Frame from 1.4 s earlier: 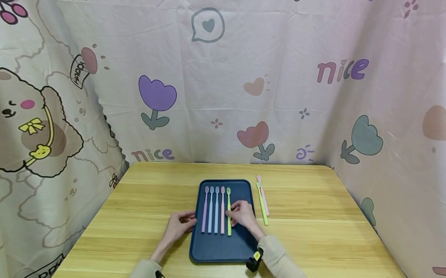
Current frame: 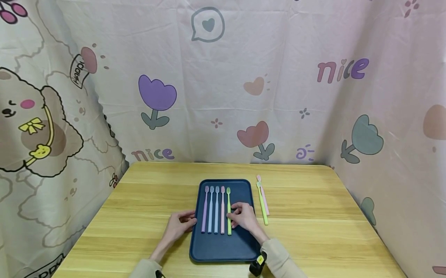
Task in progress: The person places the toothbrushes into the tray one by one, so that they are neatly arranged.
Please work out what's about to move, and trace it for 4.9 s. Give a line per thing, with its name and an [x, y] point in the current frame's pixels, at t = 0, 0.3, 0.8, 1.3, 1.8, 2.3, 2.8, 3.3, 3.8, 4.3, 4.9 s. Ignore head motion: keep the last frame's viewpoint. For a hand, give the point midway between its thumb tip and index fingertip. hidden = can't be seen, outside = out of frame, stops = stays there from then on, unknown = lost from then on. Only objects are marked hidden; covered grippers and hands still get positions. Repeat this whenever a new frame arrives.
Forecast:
right hand: [224, 214] [223, 213] [223, 213] [223, 213] [223, 213] [223, 213] [224, 212] [246, 201] [268, 198] [265, 202] [265, 203]

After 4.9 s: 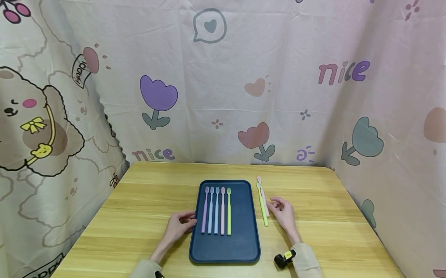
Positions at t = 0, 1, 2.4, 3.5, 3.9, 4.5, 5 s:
light pink toothbrush: [264, 197] [267, 200] [269, 208] [272, 209] [271, 206] [265, 205] [254, 205]
right hand: [265, 204] [267, 207] [265, 212] [267, 213] [266, 212] [259, 208] [248, 210]

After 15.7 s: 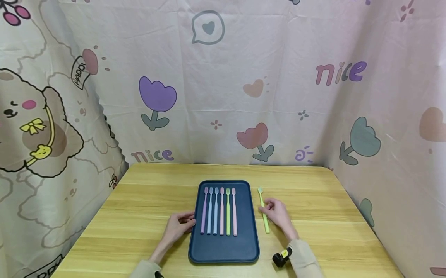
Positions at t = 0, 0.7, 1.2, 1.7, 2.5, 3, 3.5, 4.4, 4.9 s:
lime green toothbrush: [263, 209] [265, 211] [266, 206] [262, 205] [249, 207] [244, 208] [241, 210] stops
right hand: [258, 208] [260, 210] [261, 204] [257, 204] [243, 208] [239, 211] [236, 213] stops

